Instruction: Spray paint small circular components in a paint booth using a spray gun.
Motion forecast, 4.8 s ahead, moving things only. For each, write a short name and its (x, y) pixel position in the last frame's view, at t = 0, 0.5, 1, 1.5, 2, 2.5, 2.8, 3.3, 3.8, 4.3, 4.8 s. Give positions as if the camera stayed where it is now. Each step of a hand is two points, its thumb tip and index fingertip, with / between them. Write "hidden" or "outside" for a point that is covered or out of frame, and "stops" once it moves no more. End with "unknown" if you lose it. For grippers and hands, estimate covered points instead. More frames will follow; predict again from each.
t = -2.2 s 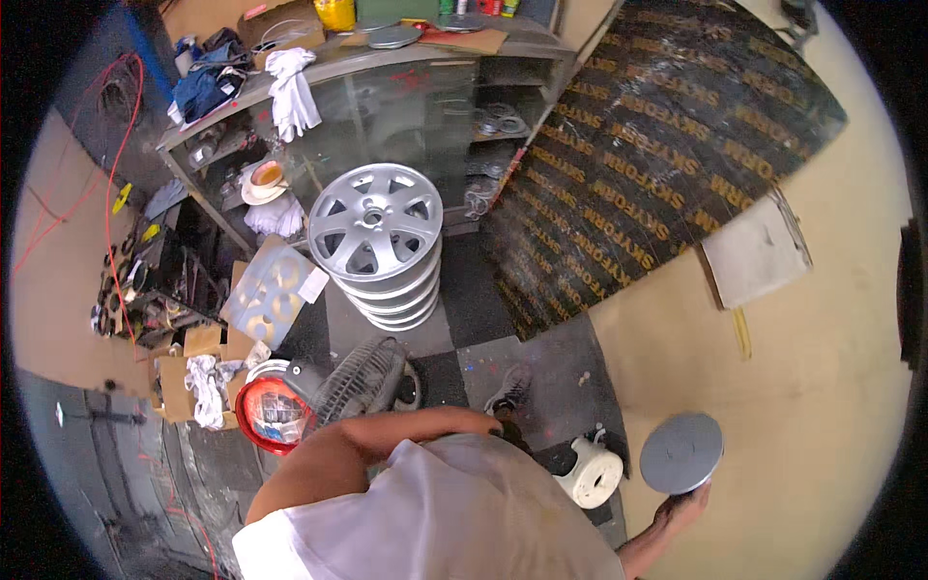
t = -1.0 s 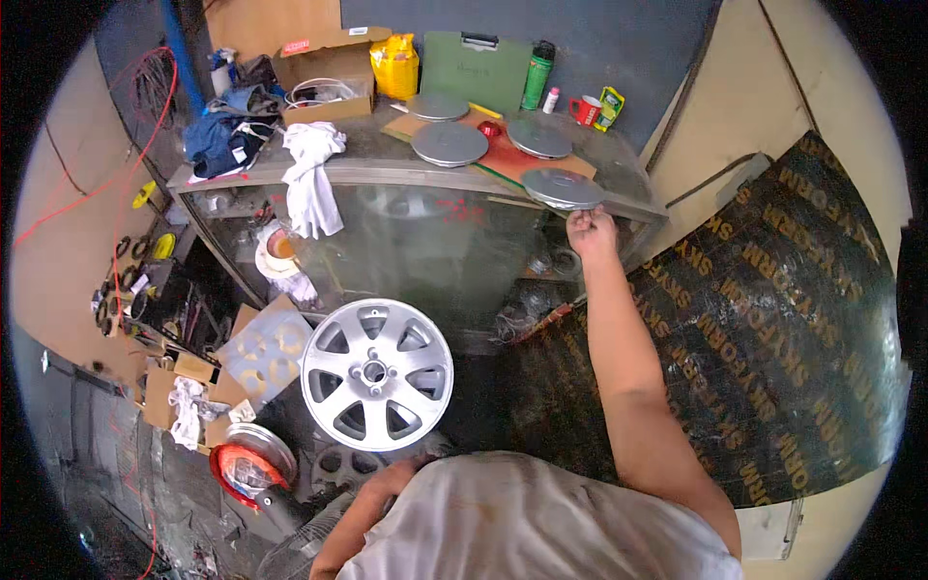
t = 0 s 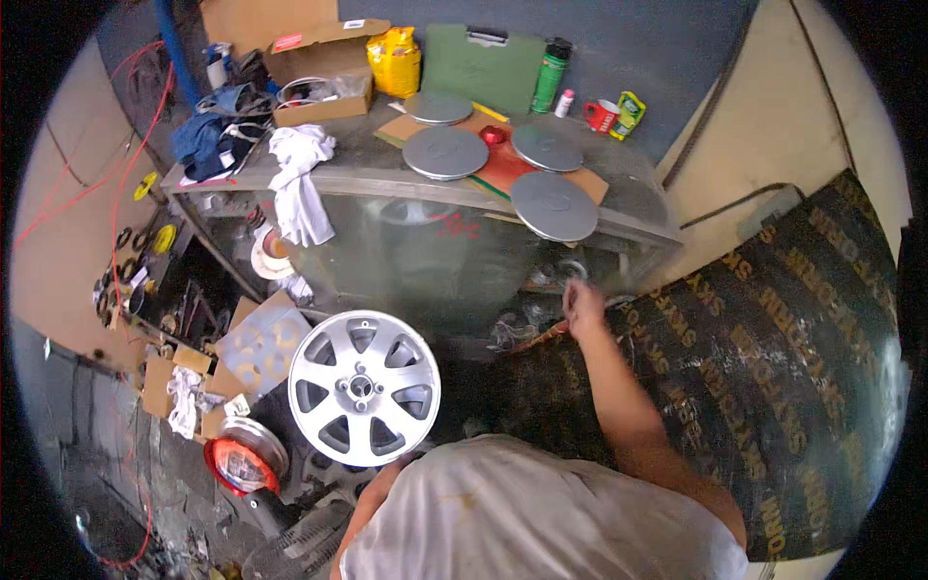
left hand: (411, 471)/(412, 466) (395, 516)/(387, 508) (418, 492)/(415, 496) (439, 543)/(443, 551) (436, 563)/(435, 564) outside outside outside outside outside outside
right hand: (571, 278)/(569, 290) (538, 411)/(537, 412) (496, 409)/(493, 409) (511, 402)/(513, 402) (460, 440)/(460, 438) outside outside outside outside outside (156, 563)/(164, 557)

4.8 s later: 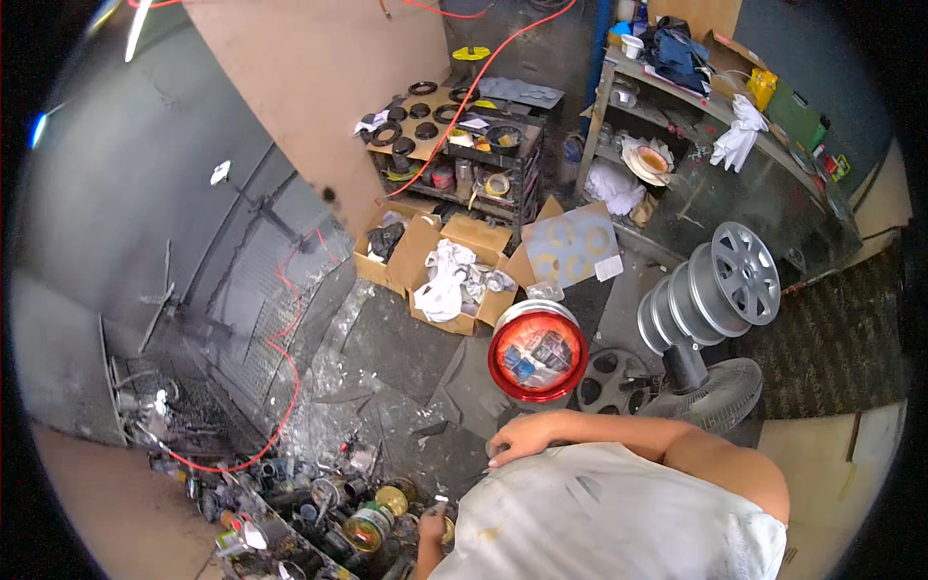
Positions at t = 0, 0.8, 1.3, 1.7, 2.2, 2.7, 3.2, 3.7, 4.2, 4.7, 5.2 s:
left hand: (440, 504)/(438, 510) (361, 405)/(362, 407) (332, 311)/(332, 317) (321, 304)/(324, 307) (338, 319)/(340, 323) (360, 260)/(359, 265) (414, 145)/(416, 147) (446, 109)/(448, 109) (471, 92)/(472, 92) (465, 81)/(467, 83) (452, 60)/(455, 63)
right hand: (496, 469)/(497, 458) (409, 314)/(415, 311) (398, 268)/(411, 270) (440, 240)/(451, 239) (436, 221)/(446, 218) (482, 181)/(487, 181) (535, 123)/(546, 130) (548, 125)/(567, 140) (548, 131)/(564, 147) stops

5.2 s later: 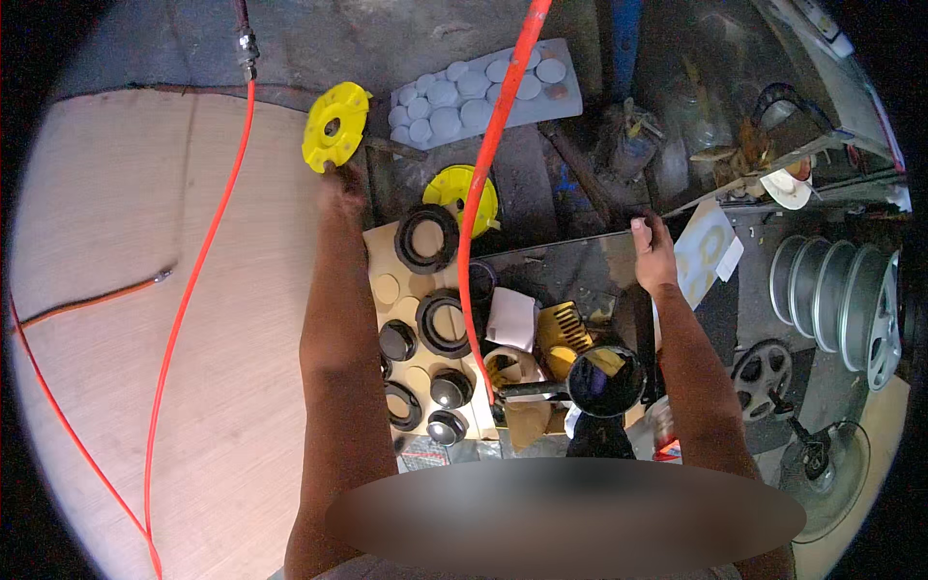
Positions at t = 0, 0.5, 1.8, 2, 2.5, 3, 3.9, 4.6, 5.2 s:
yellow plastic wheel cap: (335, 128) (519, 155) hidden hidden hidden hidden hidden hidden hidden
stack of small grey caps: (473, 104) (473, 104) (473, 104) (473, 104) (473, 104) (473, 104) (473, 104) (434, 112) (453, 114)
left hand: (323, 160)/(333, 152) (482, 182)/(484, 178) (363, 116)/(350, 115) (320, 108)/(301, 122) (327, 110)/(314, 122) (335, 109)/(323, 121) (337, 107)/(332, 116) (337, 110)/(333, 120) (339, 106)/(344, 116)
right hand: (633, 221)/(654, 213) (629, 221)/(648, 214) (641, 224)/(645, 222) (639, 226)/(642, 223) (656, 238)/(656, 232) (514, 139)/(528, 117) (467, 98)/(475, 71) (426, 108)/(425, 76) (429, 102)/(453, 81)

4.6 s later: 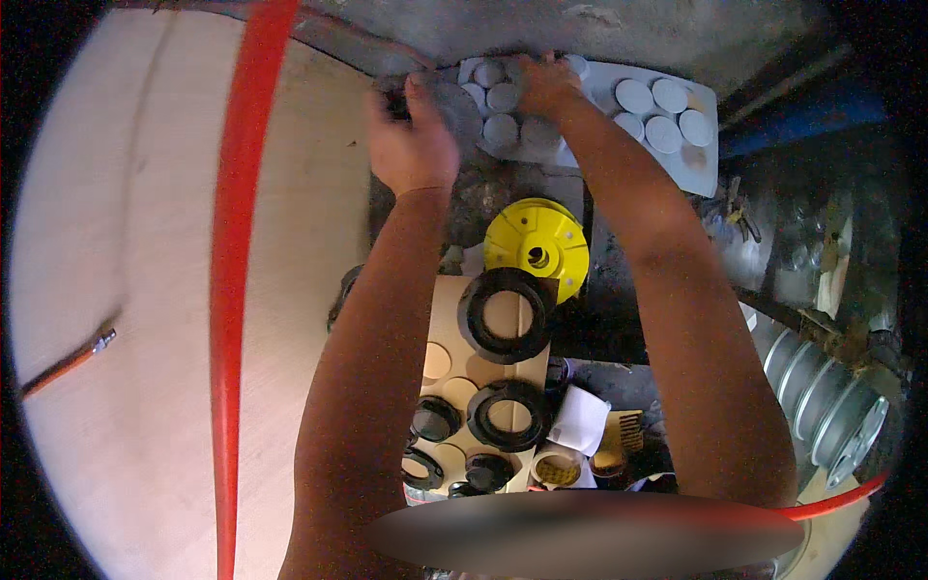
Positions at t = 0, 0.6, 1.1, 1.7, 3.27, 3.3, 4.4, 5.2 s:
stack of small grey caps: (536, 116) (548, 122) (526, 144) (536, 148) (551, 191) (547, 190) (569, 171) (717, 206)
left hand: (417, 79)/(396, 89) (424, 74)/(419, 89) (406, 81)/(403, 96) (415, 75)/(413, 89) (413, 72)/(413, 90) (411, 73)/(411, 90) (411, 75)/(412, 93) (410, 64)/(384, 78)
right hand: (519, 102)/(527, 57) (519, 92)/(551, 73) (507, 105)/(538, 79) (542, 141)/(539, 101) (553, 157)/(537, 146) (552, 157)/(537, 146) (591, 136)/(567, 134) (766, 199)/(734, 169)

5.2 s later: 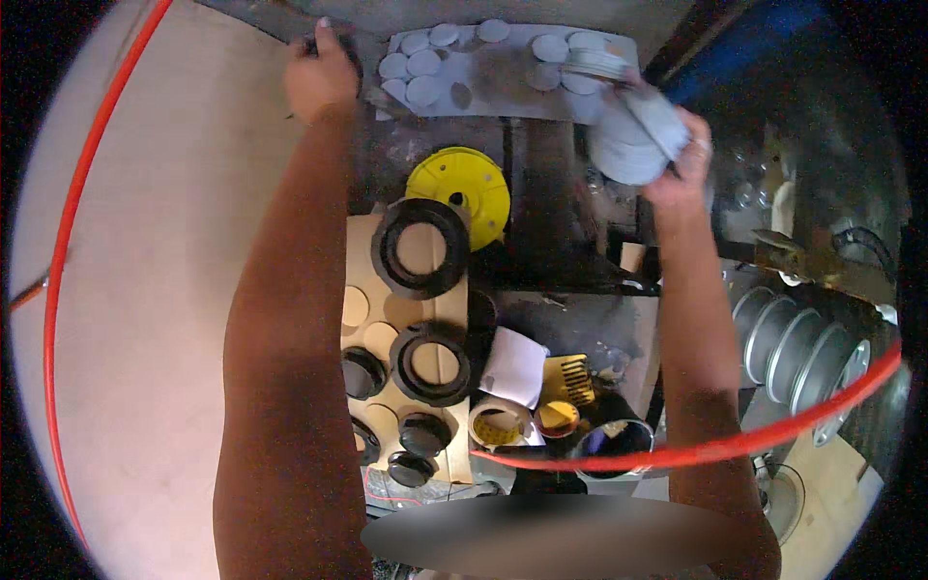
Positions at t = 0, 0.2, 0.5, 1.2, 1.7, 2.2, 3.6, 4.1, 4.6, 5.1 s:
stack of small grey caps: (635, 135) (771, 289) (748, 464) outside outside outside (374, 578) outside outside (477, 579)
left hand: (323, 23)/(305, 42) (319, 25)/(299, 45) (263, 51)/(275, 50) outside/(484, 570) outside/(450, 579) outside (320, 545)/(323, 536) (376, 573)/(405, 568) outside/(452, 558) outside/(481, 561)
right hand: (682, 113)/(646, 93) (825, 301)/(790, 222) (789, 474)/(790, 394) outside/(650, 572) outside outside outside/(353, 564) outside outside/(463, 578) outside/(487, 570)

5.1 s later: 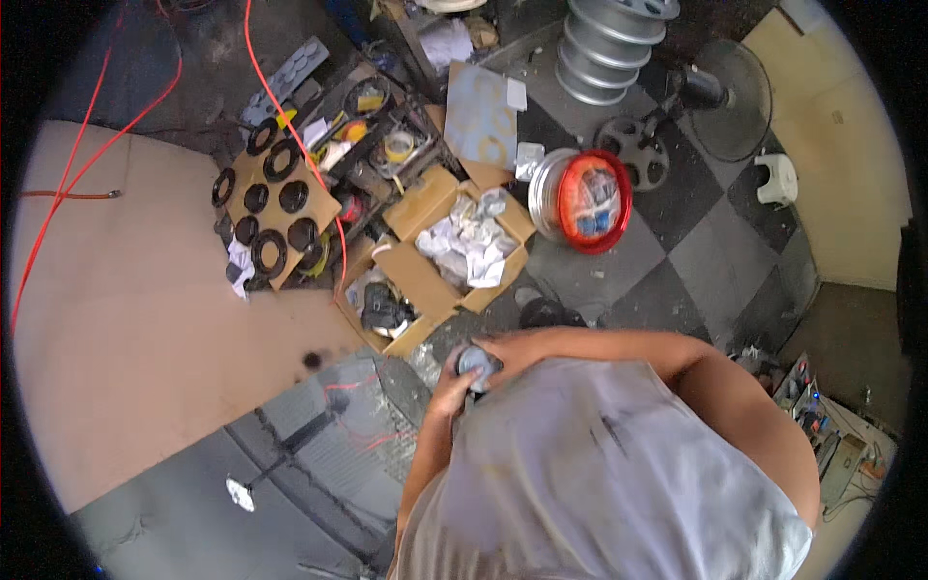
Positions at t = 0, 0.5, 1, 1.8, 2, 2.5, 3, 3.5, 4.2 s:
stack of small grey caps: (477, 365) (458, 438) hidden hidden hidden hidden (512, 486) (532, 491) (462, 545)
cardboard sheet with painted ring marks: (481, 116) (481, 116) (481, 116) (476, 128) (489, 107) (487, 187) (430, 376) (341, 514) outside
left hand: (480, 370)/(471, 346) (468, 408)/(458, 399) (499, 400)/(489, 403) (489, 404)/(485, 420) (492, 394)/(490, 409) (529, 435)/(533, 443) (505, 490)/(509, 481) (529, 501)/(528, 486) (473, 560)/(464, 549)
right hand: (487, 388)/(476, 342) (532, 292)/(540, 278) (508, 185)/(516, 184) (473, 184)/(477, 184) (488, 160)/(489, 159) (518, 186)/(521, 182) (463, 349)/(456, 351) (347, 478)/(343, 477) (335, 572)/(337, 571)

